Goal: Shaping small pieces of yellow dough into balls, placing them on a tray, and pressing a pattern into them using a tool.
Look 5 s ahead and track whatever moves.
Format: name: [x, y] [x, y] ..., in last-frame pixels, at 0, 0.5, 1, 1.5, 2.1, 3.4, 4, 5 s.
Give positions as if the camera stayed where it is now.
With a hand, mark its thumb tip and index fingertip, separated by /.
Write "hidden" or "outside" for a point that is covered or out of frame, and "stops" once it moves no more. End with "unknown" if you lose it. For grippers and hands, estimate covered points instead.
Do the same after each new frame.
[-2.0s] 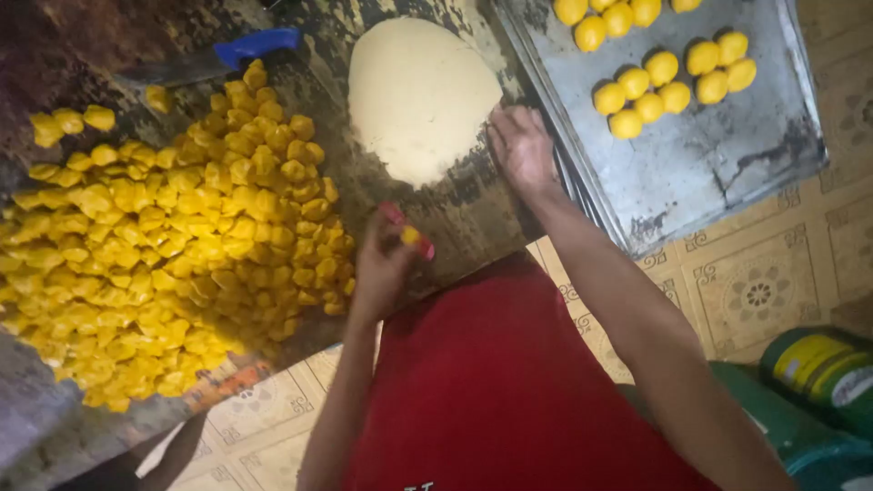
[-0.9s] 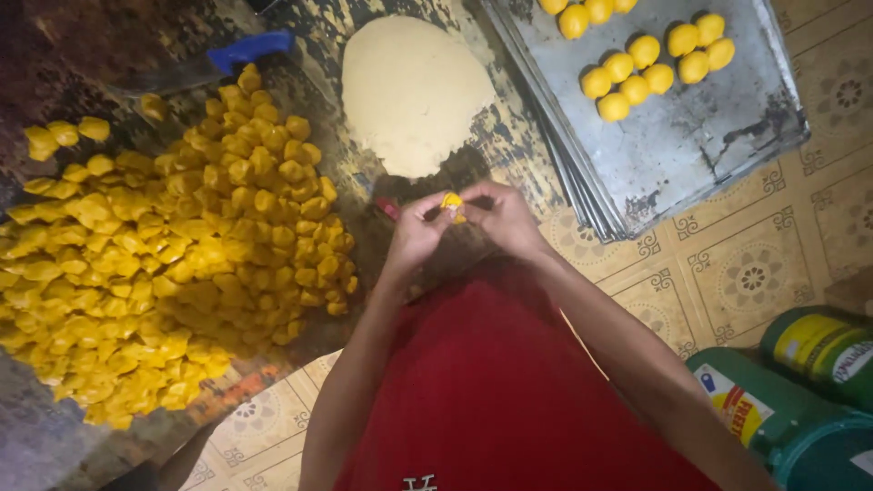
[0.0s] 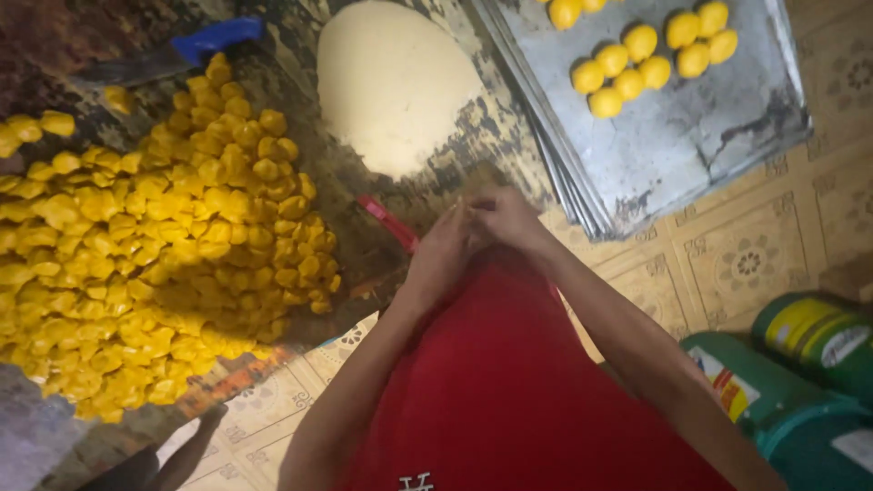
yellow dough piece: [479, 197] [517, 187] outside [741, 7] stops
yellow dough piece: hidden hidden hidden [274, 182] [416, 231] hidden [466, 210] [638, 106]
left hand: [475, 232]/[468, 198] [438, 209]/[436, 188] [419, 213]/[420, 196] [294, 175]/[285, 168] [421, 232]/[415, 229] [457, 213]/[460, 206] [469, 227]/[468, 197] [481, 223]/[489, 214]
right hand: [469, 213]/[465, 206] [515, 193]/[519, 178] [732, 40]/[735, 16] [469, 181]/[467, 171] [432, 177]/[436, 178] [462, 214]/[456, 208] [473, 211]/[474, 205] [810, 58]/[799, 62]

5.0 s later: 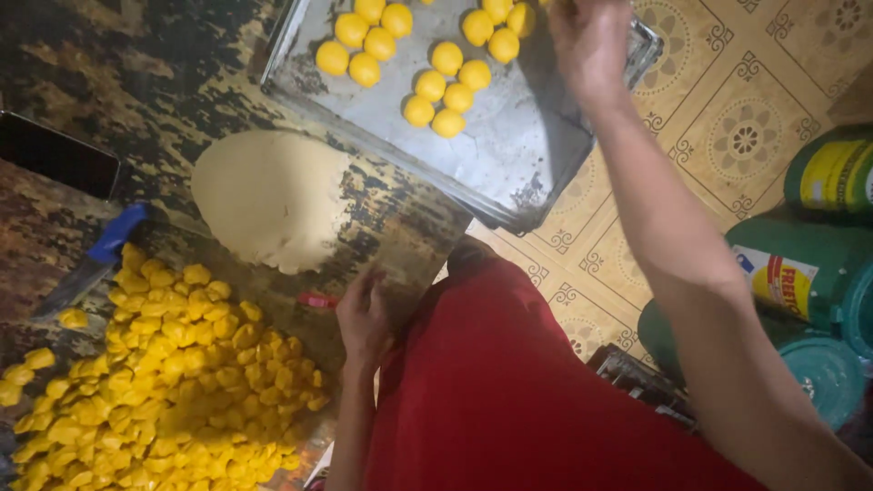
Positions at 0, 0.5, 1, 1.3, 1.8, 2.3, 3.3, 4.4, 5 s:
yellow dough piece: [463, 110] [523, 2] [523, 2] [523, 2] [523, 2] [523, 2] [523, 2] hidden hidden
yellow dough piece: hidden hidden [251, 343] [329, 329] [338, 274] [360, 267] hidden [495, 163] [506, 162]
yellow dough piece: hidden hidden hidden hidden hidden hidden hidden [368, 302] [342, 331]
left hand: [374, 286]/[379, 272] [302, 318]/[305, 302] [237, 366]/[225, 370] [312, 352]/[299, 338] [322, 294]/[323, 282] [348, 300]/[338, 284] [375, 305]/[346, 279] [378, 305]/[369, 293] [344, 338]/[345, 335]
right hand: [559, 12]/[551, 20] [527, 84]/[527, 60] [309, 285]/[306, 276] [291, 280]/[305, 279] [342, 300]/[330, 298] [347, 297]/[331, 283] [369, 284]/[370, 277] [473, 204]/[470, 190] [322, 250]/[325, 242]

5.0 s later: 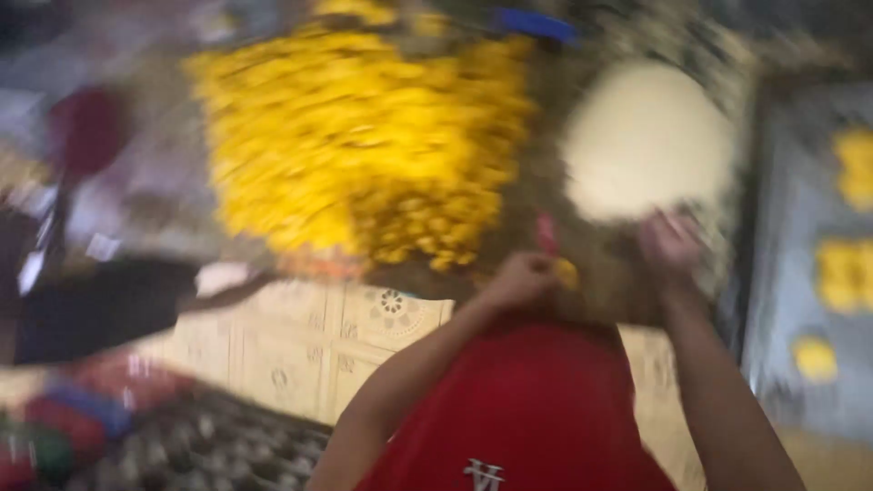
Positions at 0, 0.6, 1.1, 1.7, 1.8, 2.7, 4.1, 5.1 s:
yellow dough piece: [565, 273] [589, 242] [590, 255] [618, 257] [616, 273] [589, 295] [805, 381] [805, 381]
yellow dough piece: hidden hidden hidden hidden hidden hidden [546, 254] [591, 255]
left hand: [560, 278]/[559, 277] [586, 250]/[589, 251] [570, 264]/[571, 263] [605, 277]/[612, 282] [612, 298]/[606, 301] [612, 272]/[631, 250] [548, 259]/[546, 244] [588, 257]/[586, 245]
right hand: [639, 221]/[645, 220] [600, 280]/[590, 256] [572, 280]/[578, 265] [619, 276]/[620, 269] [622, 282]/[621, 267] [606, 295]/[615, 282] [632, 225]/[642, 214] [599, 268]/[617, 249]

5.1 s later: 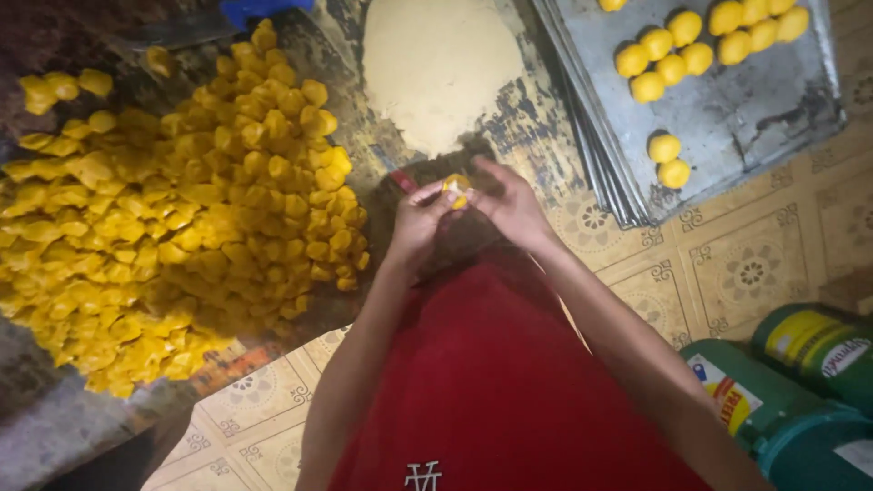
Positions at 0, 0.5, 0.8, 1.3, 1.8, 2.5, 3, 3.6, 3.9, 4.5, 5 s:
yellow dough piece: [456, 190] [472, 183] [478, 189] [479, 200] [479, 212] [688, 136] stops
yellow dough piece: hidden hidden hidden hidden hidden hidden [402, 198] [456, 200] [457, 174] [474, 187] [483, 198]
left hand: [455, 192]/[448, 182] [488, 193]/[482, 180] [496, 189]/[499, 176] [505, 209]/[503, 191] [477, 184]/[474, 160] [367, 152]/[373, 139] [410, 206]/[397, 188] [461, 204]/[457, 194] [455, 176]/[453, 169] [485, 192]/[483, 177] [507, 203]/[506, 187]
right hand: [463, 199]/[468, 172] [486, 189]/[481, 179] [498, 188]/[493, 181] [495, 206]/[494, 202] [495, 205]/[498, 190] [715, 149]/[690, 156] [477, 155]/[477, 141] [474, 168]/[470, 170] [475, 208]/[461, 184] [482, 199]/[478, 190] [500, 195]/[495, 191]

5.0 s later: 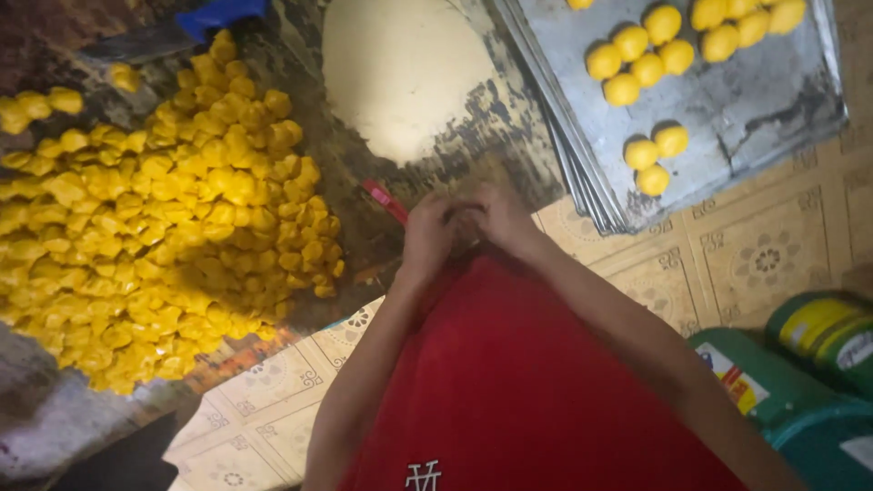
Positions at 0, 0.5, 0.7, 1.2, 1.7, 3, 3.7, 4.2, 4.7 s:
yellow dough piece: [445, 208] [451, 217] [507, 206] [675, 155] [667, 167] stops
yellow dough piece: hidden hidden hidden hidden [281, 164] [425, 206] [457, 204] [453, 203] [613, 165]
left hand: [468, 216]/[467, 200] [429, 204]/[426, 179] [444, 212]/[447, 197] [386, 177]/[393, 165] [294, 165]/[285, 154] [403, 227]/[413, 224] [432, 220]/[441, 213] [443, 238]/[441, 203] [431, 223]/[439, 203]
right hand: [460, 209]/[457, 203] [451, 222]/[455, 207] [521, 214]/[526, 203] [670, 184]/[675, 163] [465, 182]/[466, 176] [401, 241]/[396, 226] [441, 213]/[437, 203] [451, 213]/[453, 204] [618, 184]/[615, 172]

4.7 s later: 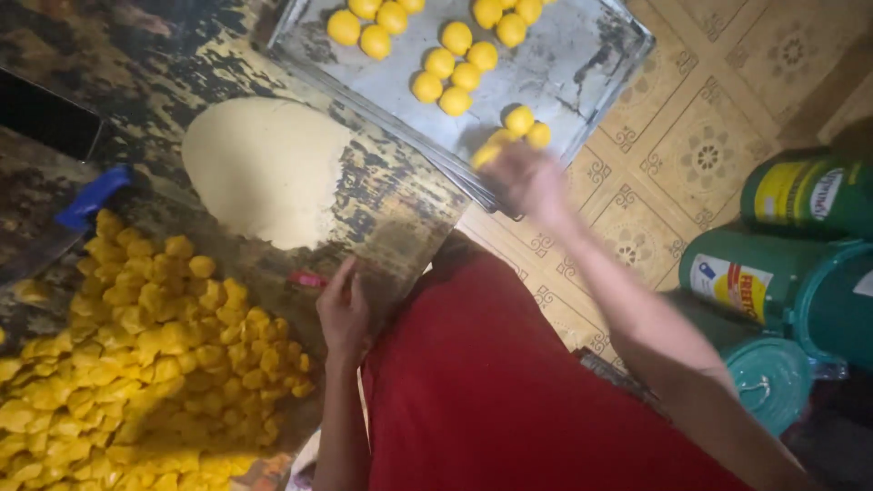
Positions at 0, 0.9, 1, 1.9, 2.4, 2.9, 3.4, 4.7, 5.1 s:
yellow dough piece: [484, 157] [530, 107] stops
yellow dough piece: hidden [257, 299] [286, 319] [336, 264] [347, 268] [361, 268] [374, 267] [520, 145] [520, 145]
yellow dough piece: hidden hidden hidden hidden hidden hidden hidden [200, 260] [340, 314]
left hand: [356, 277]/[354, 257] [262, 304]/[247, 298] [296, 323]/[273, 301] [343, 272]/[335, 259] [351, 271]/[342, 262] [377, 265]/[374, 255] [348, 268]/[333, 248] [190, 270]/[191, 272] [353, 317]/[340, 306]
right hand: [480, 175]/[474, 166] [320, 248]/[313, 237] [300, 248]/[294, 234] [349, 266]/[332, 245] [354, 278]/[341, 271] [378, 261]/[385, 255] [369, 263]/[367, 249] [355, 251]/[350, 245] [312, 218]/[317, 214]

